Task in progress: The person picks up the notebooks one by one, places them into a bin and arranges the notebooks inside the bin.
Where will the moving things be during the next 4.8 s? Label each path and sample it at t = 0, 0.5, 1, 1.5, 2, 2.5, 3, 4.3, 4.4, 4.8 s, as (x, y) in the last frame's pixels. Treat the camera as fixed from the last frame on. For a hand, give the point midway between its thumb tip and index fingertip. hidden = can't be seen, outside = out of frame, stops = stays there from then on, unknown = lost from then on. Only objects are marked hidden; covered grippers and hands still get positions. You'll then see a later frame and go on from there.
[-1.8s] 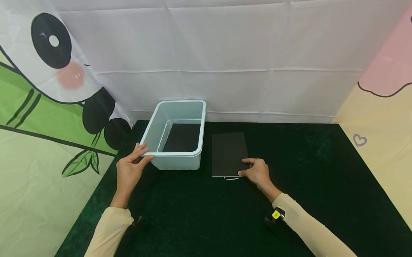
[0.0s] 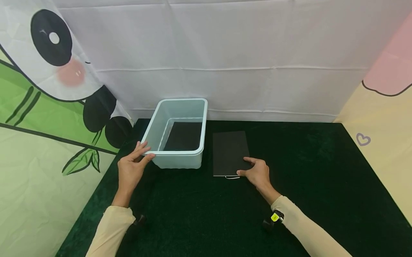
black notebook: (231, 153) (230, 153) (231, 153) (231, 152) (231, 150) (233, 145) (236, 132) (208, 110) (204, 110) (194, 113)
right hand: (235, 164) (234, 165) (235, 163) (235, 159) (238, 155) (241, 149) (246, 137) (218, 111) (215, 111) (203, 111)

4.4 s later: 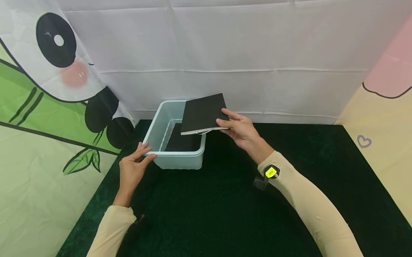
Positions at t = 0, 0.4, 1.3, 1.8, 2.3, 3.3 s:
black notebook: (204, 114) (194, 116) (183, 120) (181, 126) (181, 131) (185, 136)
right hand: (214, 115) (202, 115) (186, 117) (182, 121) (177, 126) unknown

